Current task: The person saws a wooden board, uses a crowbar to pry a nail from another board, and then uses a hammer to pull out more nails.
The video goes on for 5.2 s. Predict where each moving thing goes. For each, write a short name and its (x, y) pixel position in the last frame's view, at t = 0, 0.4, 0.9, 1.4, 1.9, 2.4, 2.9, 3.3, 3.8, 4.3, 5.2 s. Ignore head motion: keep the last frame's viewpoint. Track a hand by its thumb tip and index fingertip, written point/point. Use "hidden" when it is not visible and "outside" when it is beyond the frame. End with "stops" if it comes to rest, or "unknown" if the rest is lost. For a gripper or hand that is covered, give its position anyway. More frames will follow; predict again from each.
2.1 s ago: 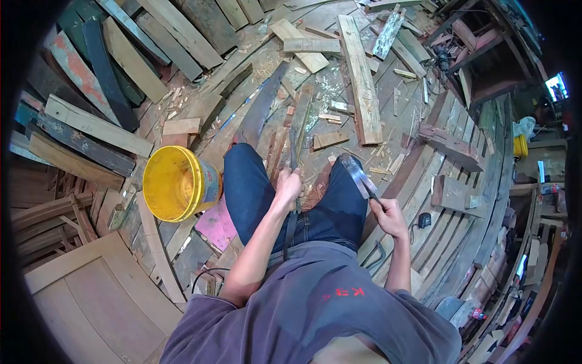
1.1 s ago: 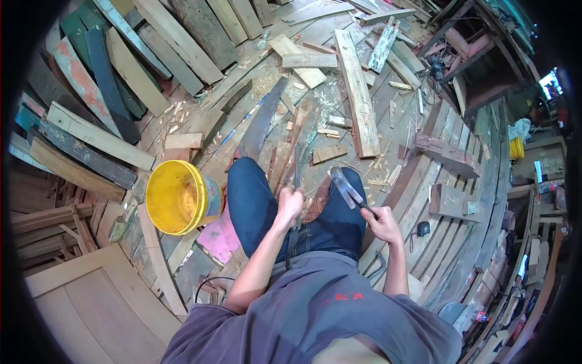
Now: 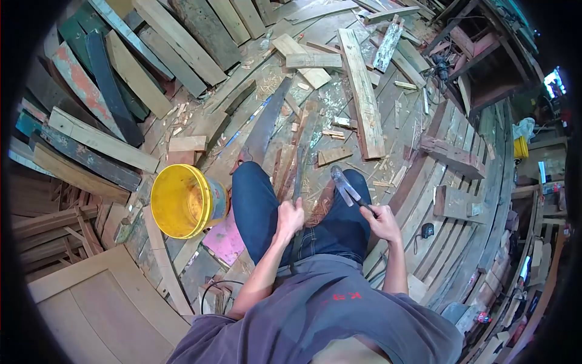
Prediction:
claw hammer: (352, 193) (350, 197) (350, 196) (355, 199) (363, 203) (374, 215) (379, 225) (379, 226) (384, 229) (390, 233) (396, 240)
metal crowbar: (297, 188) (286, 190) (289, 193) (290, 188) (290, 192) (290, 188) (289, 202) (288, 195) (287, 185) (277, 170) (315, 184)
left hand: (301, 196)/(296, 212) (291, 194)/(289, 207) (292, 204)/(289, 214) (290, 197)/(293, 210) (296, 198)/(299, 207) (295, 193)/(294, 199) (296, 192)/(298, 199) (299, 181)/(305, 187) (301, 187)/(305, 177) (291, 154)/(295, 157) (333, 172)/(324, 183)
right hand: (360, 208)/(368, 217) (359, 214)/(367, 221) (359, 211)/(368, 220) (363, 215)/(373, 224) (370, 221)/(378, 229) (380, 234)/(388, 244) (383, 244)/(388, 254) (382, 245)/(385, 256) (382, 246)/(381, 259) (388, 251)/(385, 264) (389, 258)/(388, 273)

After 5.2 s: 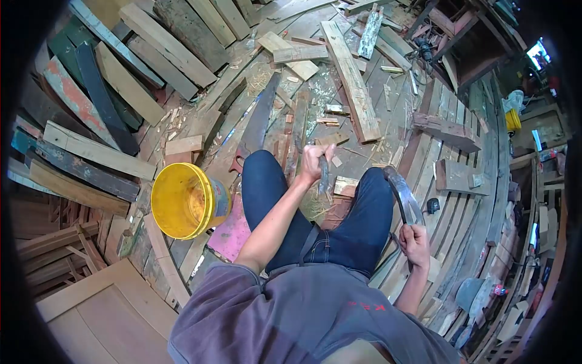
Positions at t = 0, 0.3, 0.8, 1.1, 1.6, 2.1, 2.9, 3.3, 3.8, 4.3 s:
claw hammer: (406, 206) (392, 209) (368, 209) (343, 195) (341, 219) (352, 217) (339, 224) (345, 208) (354, 209) (341, 201)
metal crowbar: (317, 160) (318, 160) (312, 149) (311, 148) (305, 160) stops
left hand: (334, 146)/(326, 159) (328, 143)/(324, 156) (322, 129)/(318, 144) (322, 131)/(317, 145) (317, 146)/(311, 160) (318, 153)/(312, 163) stops
right hand: (403, 225)/(404, 242) (392, 228)/(394, 242) (374, 227)/(378, 234) (354, 211)/(361, 216) (352, 223)/(361, 222) (354, 232)/(358, 228) (348, 226)/(361, 223) (348, 217)/(356, 218) (358, 217)/(365, 216) (355, 212)/(363, 214)

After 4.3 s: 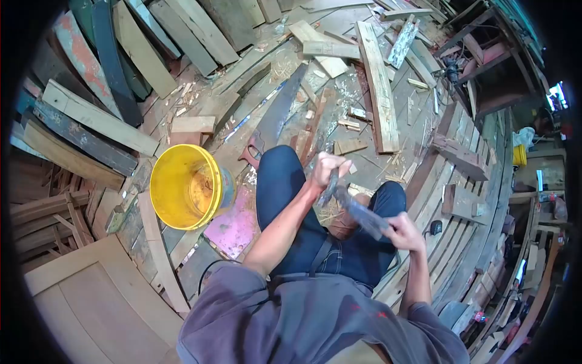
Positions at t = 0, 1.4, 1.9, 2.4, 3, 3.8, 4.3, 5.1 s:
claw hammer: (366, 217) (382, 260) (370, 214) (383, 224) (388, 220) (370, 243) (361, 246) (354, 222)
right hand: (379, 232)/(386, 234) (380, 254)/(386, 251) (383, 233)/(383, 230) (390, 240)/(392, 238) (378, 233)/(387, 231) (376, 248)/(382, 249) (364, 248)/(374, 244) (364, 231)/(379, 230)

